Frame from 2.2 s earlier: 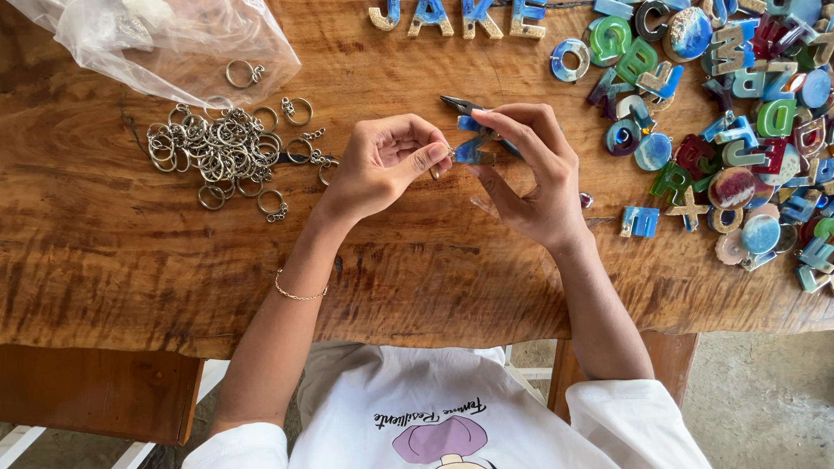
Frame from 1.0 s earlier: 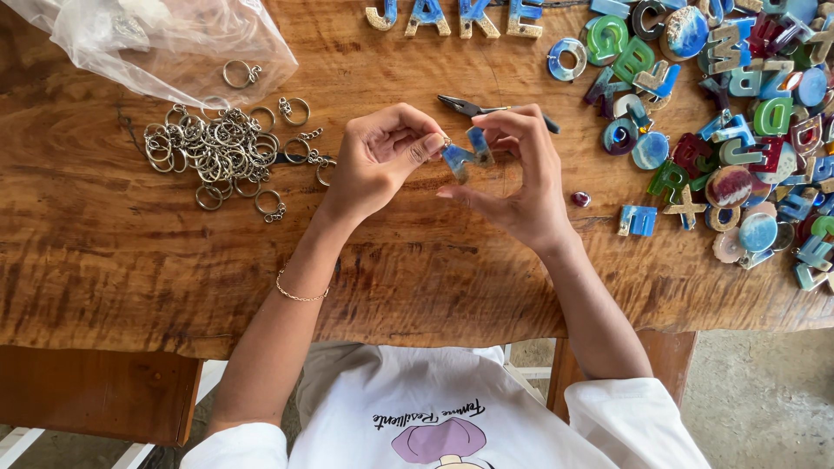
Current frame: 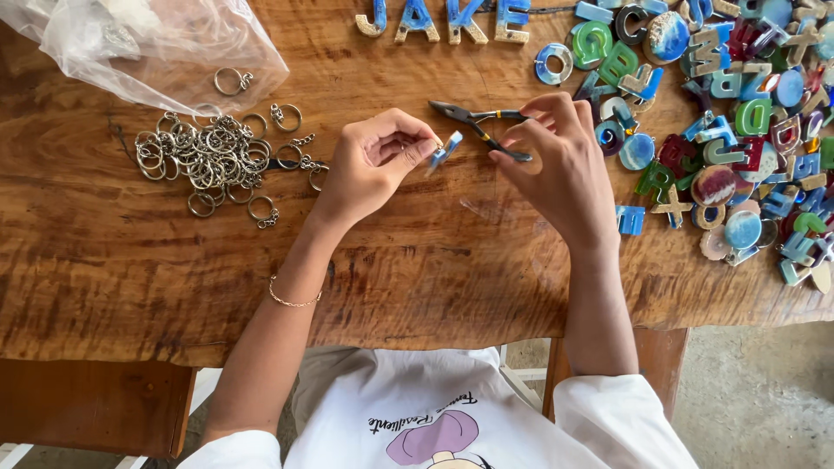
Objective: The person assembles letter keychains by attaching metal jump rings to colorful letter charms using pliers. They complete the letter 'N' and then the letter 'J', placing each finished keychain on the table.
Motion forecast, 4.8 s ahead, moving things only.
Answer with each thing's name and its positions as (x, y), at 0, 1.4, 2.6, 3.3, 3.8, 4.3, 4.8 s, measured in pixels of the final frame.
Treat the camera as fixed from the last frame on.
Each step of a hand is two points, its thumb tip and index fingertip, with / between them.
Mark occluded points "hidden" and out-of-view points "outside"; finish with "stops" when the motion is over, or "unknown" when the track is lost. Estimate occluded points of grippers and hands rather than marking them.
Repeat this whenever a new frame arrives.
blue and gold letter N keychain: (446, 150) (431, 112) (425, 108) (433, 120) (432, 151) (430, 157) (425, 166)
black-handled needle-nose pliers: (474, 120) (525, 73) (490, 99) (472, 134) (477, 152) (473, 148) (462, 158)
left hand: (434, 147)/(433, 147) (413, 122)/(412, 122) (407, 109)/(406, 112) (415, 120)/(416, 120) (416, 149)/(420, 149) (418, 157)/(419, 160) (416, 160)/(416, 163)
right hand: (491, 159)/(506, 148) (521, 131)/(517, 139) (530, 134)/(519, 152) (495, 156)/(495, 153) (507, 163)/(497, 168) (507, 160)/(511, 178) (499, 172)/(502, 176)

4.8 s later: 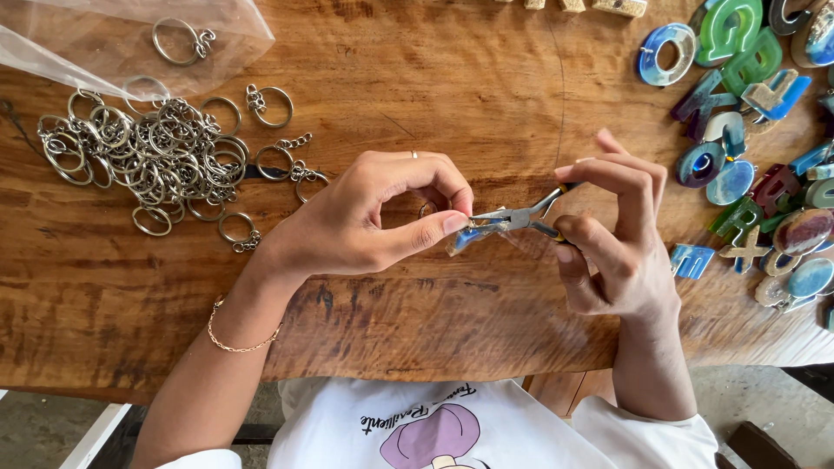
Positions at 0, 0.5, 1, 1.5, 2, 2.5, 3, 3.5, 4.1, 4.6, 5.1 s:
blue and gold letter N keychain: (474, 232) (480, 218) (486, 192) (482, 173) (481, 167) (481, 165) (486, 169) (427, 162) (373, 52) (362, 81) (344, 32)
black-handled needle-nose pliers: (526, 218) (524, 224) (545, 212) (534, 203) (530, 199) (527, 198) (531, 193) (567, 153) (583, 177) stops
left hand: (463, 222)/(461, 223) (467, 226)/(464, 225) (467, 204)/(464, 203) (463, 190)/(461, 188) (460, 187)/(460, 183) (458, 179)/(459, 180) (463, 178)/(455, 179) (409, 110)/(406, 110) (390, 57)/(336, 6) (297, 75)/outside outside
right hand: (575, 245)/(569, 234) (567, 244)/(567, 242) (585, 243)/(571, 239) (573, 233)/(558, 228) (568, 230)/(573, 236) (562, 232)/(566, 224) (573, 226)/(549, 209) (583, 173)/(590, 179) (589, 188)/(592, 190) (586, 192)/(589, 190) (585, 192)/(586, 185)

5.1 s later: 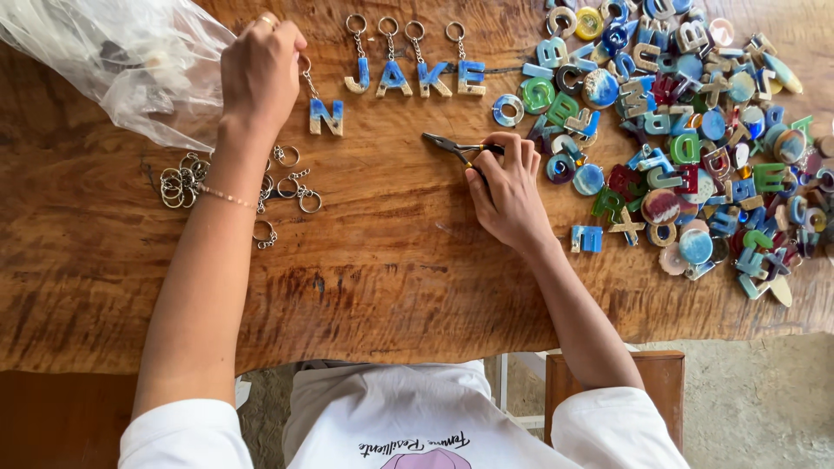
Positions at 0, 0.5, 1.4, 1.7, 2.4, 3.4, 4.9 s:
blue and gold letter N keychain: (326, 117) (317, 94) (328, 104) stops
left hand: (291, 49)/(297, 46) (282, 33)/(291, 25) (305, 141)/(328, 108) (284, 149)/(308, 121) (290, 146)/(320, 139) (283, 142)/(315, 139) (280, 149)/(312, 144)
right hand: (471, 169)/(478, 173) (472, 169)/(477, 173) (454, 182)/(475, 185) (452, 186)/(473, 174) (604, 145)/(618, 116) (602, 161)/(601, 109) (628, 200)/(628, 185)

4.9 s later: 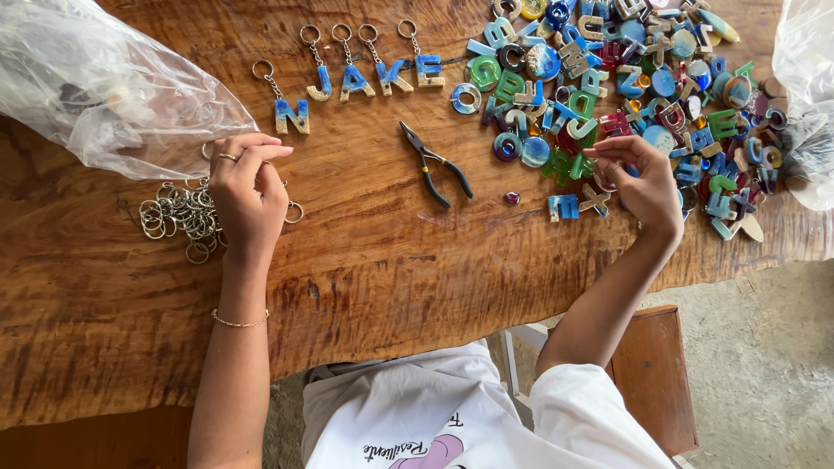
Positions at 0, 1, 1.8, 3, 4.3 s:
teal and white letter J charm: (516, 121) (516, 121) (514, 120) (392, 205) (392, 205)
left hand: (256, 162)/(287, 152) (260, 156)/(291, 156) (264, 158)/(296, 156) (167, 142)/(178, 132) (222, 152)/(224, 145)
right hand: (597, 163)/(595, 148) (566, 140)/(572, 135) (519, 128)/(524, 117) (440, 162)/(424, 152) (422, 172)/(407, 170)

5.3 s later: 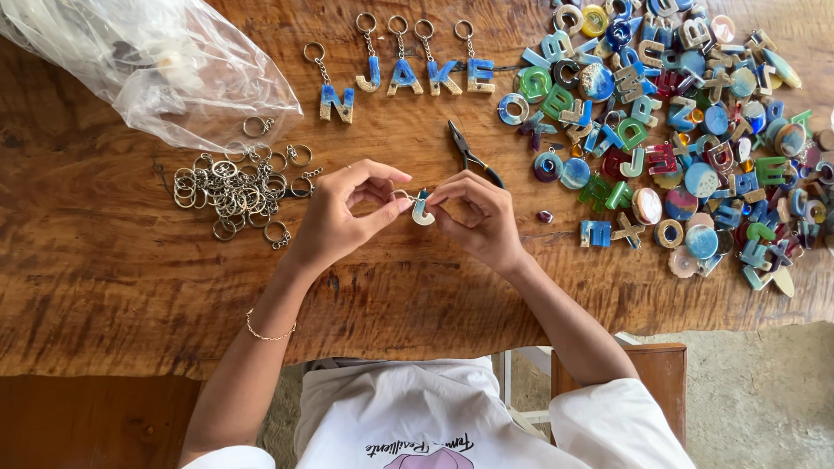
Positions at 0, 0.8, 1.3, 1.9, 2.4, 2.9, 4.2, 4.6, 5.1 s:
black-handled needle-nose pliers: (467, 155) (467, 155) (466, 155) (470, 164) (468, 141) (469, 143) (430, 180) (433, 181) (437, 181)
metal key ring with chain: (399, 198) (403, 208) (367, 188) (366, 187) (378, 177) (377, 176) (388, 177) stops
left hand: (406, 206)/(406, 177) (412, 214)/(417, 211) (392, 183)/(392, 181) (389, 180)/(391, 180) (391, 176)/(391, 177) stops
right hand: (424, 211)/(432, 204) (423, 206)/(427, 205) (451, 200)/(457, 176) (470, 193)/(491, 196) (481, 167)/(469, 189) (480, 168)/(464, 187) (442, 202)/(442, 204) (438, 208)/(444, 207) (442, 204)/(448, 207)

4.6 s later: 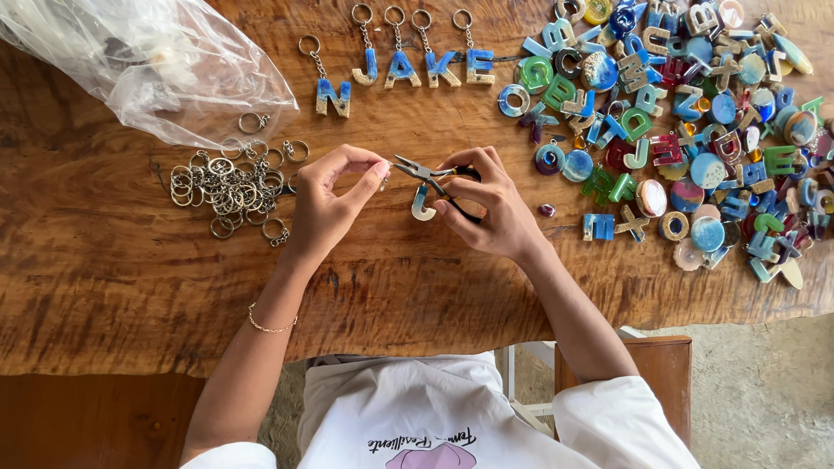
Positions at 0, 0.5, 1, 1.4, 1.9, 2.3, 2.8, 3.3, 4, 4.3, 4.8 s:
left hand: (384, 167)/(388, 165) (384, 166)/(386, 167) (387, 167)/(389, 167) (388, 168)/(390, 168) (382, 167)/(386, 172) (380, 166)/(383, 174) (377, 162)/(380, 172) (375, 158)/(379, 165) (378, 168)/(375, 149) (379, 169)/(357, 146) (379, 165)/(356, 143)

